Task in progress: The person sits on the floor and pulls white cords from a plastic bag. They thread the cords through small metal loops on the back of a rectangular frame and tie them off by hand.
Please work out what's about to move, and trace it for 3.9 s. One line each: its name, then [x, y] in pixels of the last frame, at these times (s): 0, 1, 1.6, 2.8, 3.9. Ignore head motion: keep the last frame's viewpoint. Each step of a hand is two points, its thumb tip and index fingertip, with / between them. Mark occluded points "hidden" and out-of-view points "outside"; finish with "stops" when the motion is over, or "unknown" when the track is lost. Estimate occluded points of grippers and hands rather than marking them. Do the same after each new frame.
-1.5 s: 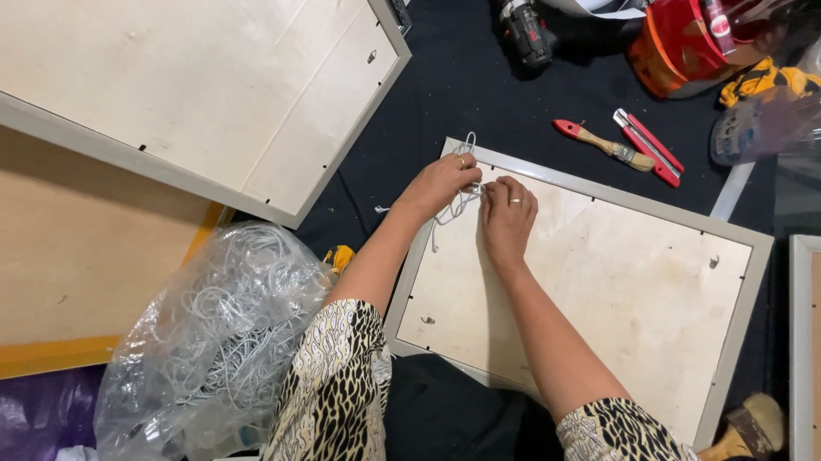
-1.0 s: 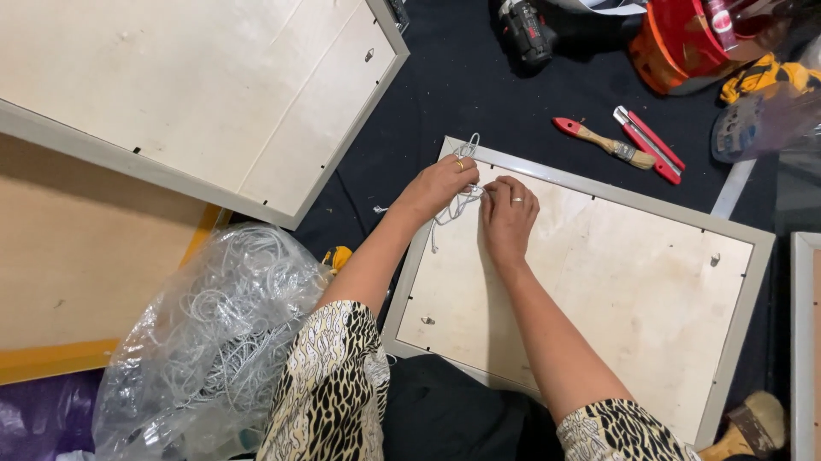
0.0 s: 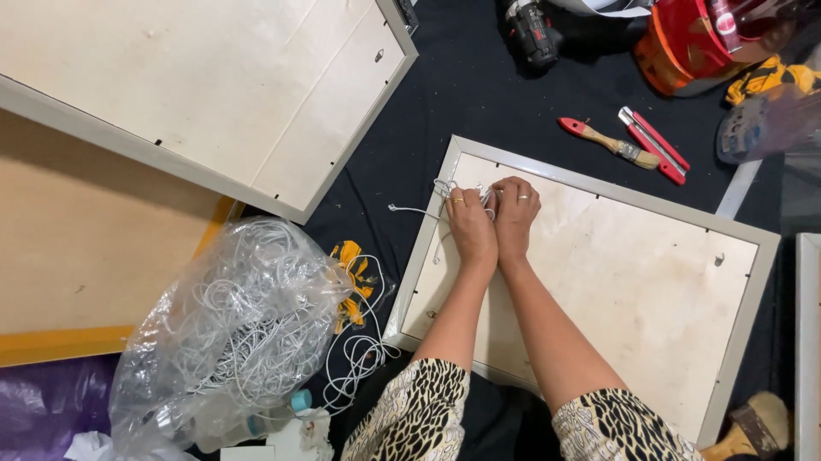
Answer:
white cord: [464, 196] [414, 265] [415, 258] [489, 314] [430, 280]
gray rectangular picture frame with pale backing: [582, 293] [581, 301] [586, 284] [583, 272] [583, 272]
left hand: [491, 199]/[477, 199] [384, 286]/[392, 292] [399, 274]/[399, 280] [451, 372]/[485, 352] [427, 274]/[434, 270]
right hand: [492, 193]/[498, 188] [517, 376]/[531, 354] [566, 385]/[565, 358] [492, 316]/[482, 312] [480, 337]/[481, 319]

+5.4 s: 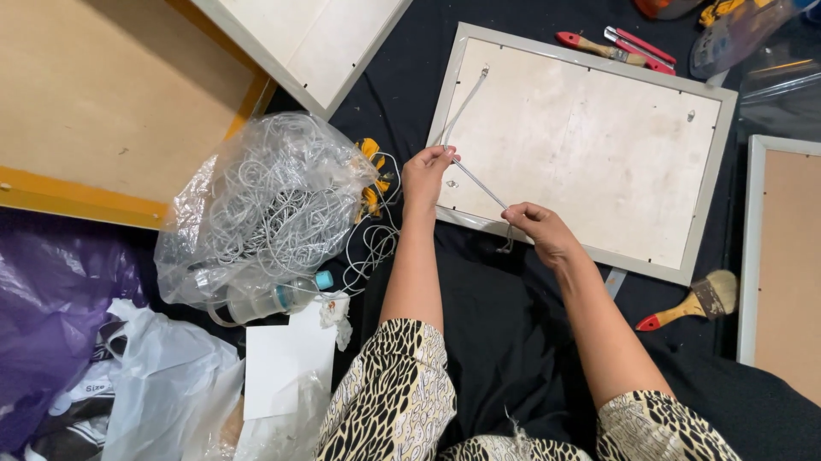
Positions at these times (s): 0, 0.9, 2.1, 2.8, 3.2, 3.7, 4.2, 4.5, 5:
white cord: [454, 159] [444, 157] [446, 158] [435, 157] [429, 145] [424, 151] [424, 155] [421, 153] [418, 150]
left hand: [454, 151]/[455, 148] [444, 150]/[445, 147] [493, 175]/[487, 180] [466, 183]/[469, 180] [454, 156]/[457, 150] [433, 172]/[434, 176] [437, 180]/[438, 188] [444, 177]/[437, 165] [437, 179]/[438, 174]
right hand: [502, 213]/[506, 215] [517, 226]/[516, 229] [480, 195]/[483, 196] [481, 169]/[481, 167] [454, 160]/[453, 154] [453, 154]/[448, 159] [444, 185]/[440, 168] [446, 176]/[444, 171] [451, 184]/[448, 178]

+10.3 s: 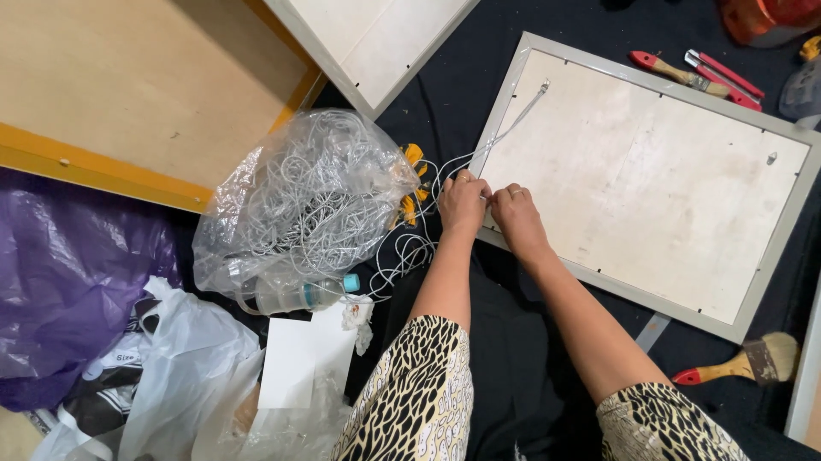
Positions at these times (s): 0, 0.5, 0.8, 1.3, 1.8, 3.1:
white cord: [454, 165] [454, 165] [455, 164] [486, 198] [518, 221] [500, 210]
left hand: [483, 200]/[487, 200] [483, 203]/[485, 194] [482, 203]/[484, 195] [476, 193]/[496, 183] [472, 200]/[478, 167] [491, 186]/[491, 184]
right hand: [497, 203]/[500, 203] [497, 202]/[503, 203] [499, 204]/[508, 181] [538, 209]/[535, 208] [648, 232]/[639, 235] [501, 227]/[509, 221]

